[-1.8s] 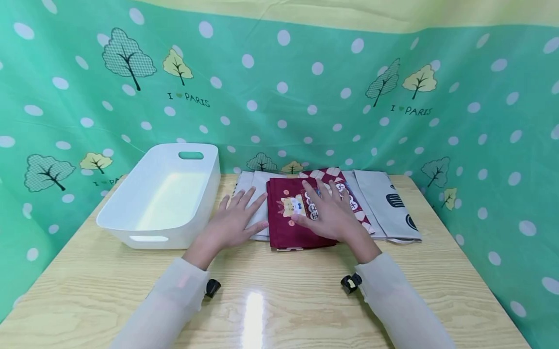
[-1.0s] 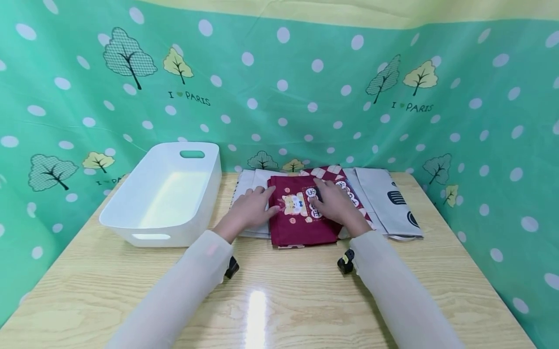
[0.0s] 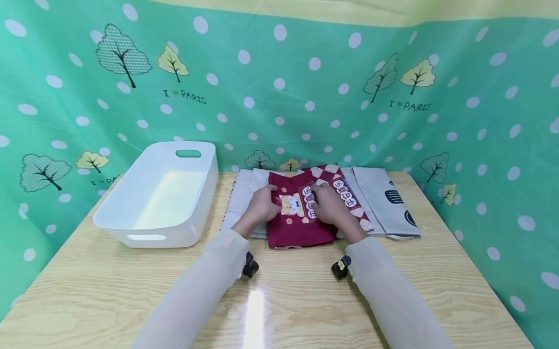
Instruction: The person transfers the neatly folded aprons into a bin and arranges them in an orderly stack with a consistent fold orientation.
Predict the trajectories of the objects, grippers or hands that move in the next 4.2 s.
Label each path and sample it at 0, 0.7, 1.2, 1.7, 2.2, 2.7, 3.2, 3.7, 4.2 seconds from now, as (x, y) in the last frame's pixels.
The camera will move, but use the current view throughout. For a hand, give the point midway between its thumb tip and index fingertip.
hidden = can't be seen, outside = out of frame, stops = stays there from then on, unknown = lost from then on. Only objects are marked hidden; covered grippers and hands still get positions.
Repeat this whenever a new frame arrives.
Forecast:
folded maroon apron with cartoon dog: (298, 208) (294, 201) (287, 195) (278, 189) (264, 180) (247, 174) (227, 170) (208, 168) (189, 167)
left hand: (274, 198) (270, 187) (263, 182) (253, 174) (241, 163) (223, 159) (201, 155) (182, 153) (161, 148)
right hand: (309, 195) (307, 183) (300, 177) (292, 169) (282, 160) (265, 154) (245, 149) (230, 149) (213, 148)

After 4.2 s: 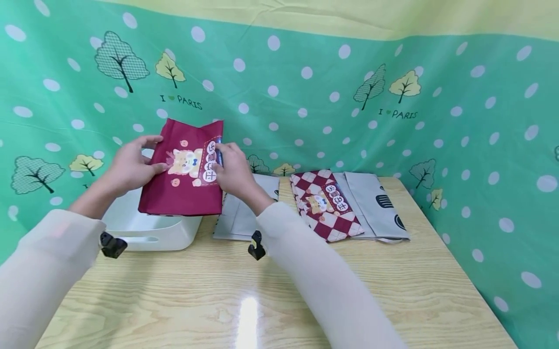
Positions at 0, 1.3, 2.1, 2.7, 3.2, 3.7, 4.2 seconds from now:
folded maroon apron with cartoon dog: (185, 169) (155, 180) (165, 205) stops
left hand: (158, 151) (125, 153) (139, 161) (174, 165) (217, 177) (239, 184) (230, 192)
right hand: (208, 152) (185, 158) (188, 159) (208, 165) (238, 171) (263, 174) (272, 191)

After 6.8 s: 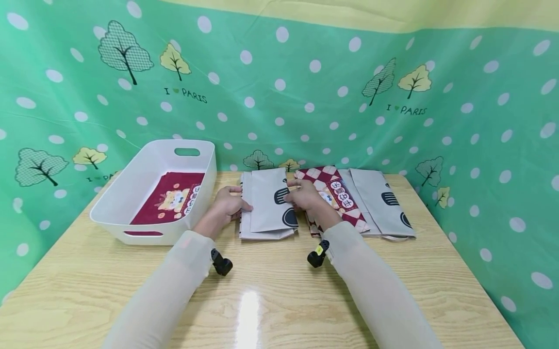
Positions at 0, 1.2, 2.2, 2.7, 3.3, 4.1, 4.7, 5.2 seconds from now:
folded gray apron with black utensil print: (267, 203) (267, 190) (260, 173) (248, 171) (227, 176) (192, 178) (181, 176) (175, 174)
left hand: (242, 200) (240, 185) (230, 167) (216, 163) (195, 164) (159, 166) (143, 164) (136, 163)
right hand: (282, 192) (287, 178) (282, 159) (270, 156) (250, 160) (217, 161) (202, 161) (195, 162)

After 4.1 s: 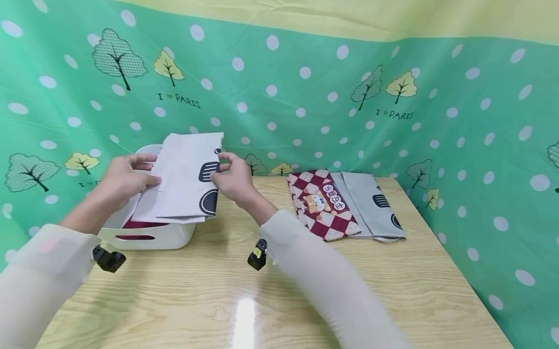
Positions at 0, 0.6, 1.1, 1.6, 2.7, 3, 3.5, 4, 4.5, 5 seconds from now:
folded gray apron with black utensil print: (183, 177) (172, 175) (166, 174) (162, 199) stops
left hand: (152, 169) (135, 168) (128, 167) (119, 167) (160, 172) (180, 172) (212, 176) (237, 182) (263, 188) (286, 187)
right hand: (209, 164) (194, 164) (187, 165) (192, 169) (215, 169) (232, 170) (263, 175) (298, 170) (331, 166) (342, 172)

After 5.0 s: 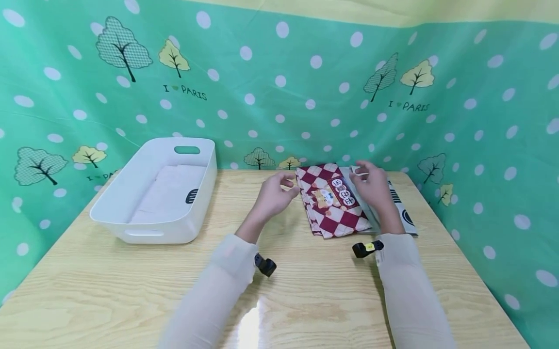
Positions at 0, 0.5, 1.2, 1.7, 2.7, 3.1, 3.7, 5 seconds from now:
folded red and white diamond-pattern apron: (331, 200) (332, 200) (331, 201) (329, 202) (325, 201) (326, 201) (323, 199) (298, 191)
left hand: (295, 183) (305, 189) (303, 194) (303, 195) (303, 196) (302, 195) (296, 193) (270, 185)
right hand: (352, 167) (350, 179) (350, 188) (347, 192) (342, 194) (341, 191) (339, 185) (314, 181)

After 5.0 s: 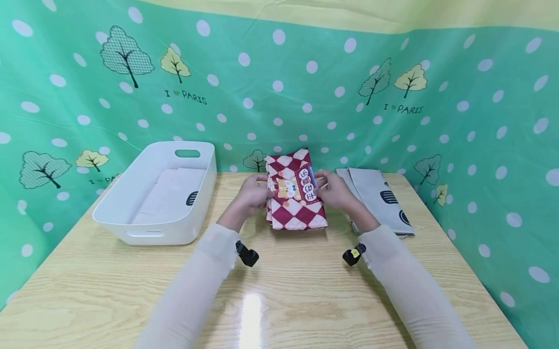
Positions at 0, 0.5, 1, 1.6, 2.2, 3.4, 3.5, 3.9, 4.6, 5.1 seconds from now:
folded red and white diamond-pattern apron: (294, 190) (285, 190) (278, 183) (264, 173) (243, 166) (192, 163) (188, 163) (177, 166) (164, 173) (171, 196)
left hand: (268, 186) (258, 186) (248, 178) (232, 166) (210, 160) (161, 157) (157, 157) (146, 157) (133, 163) (128, 163)
right hand: (312, 182) (303, 182) (296, 174) (283, 164) (262, 156) (216, 153) (213, 154) (202, 157) (190, 165) (197, 169)

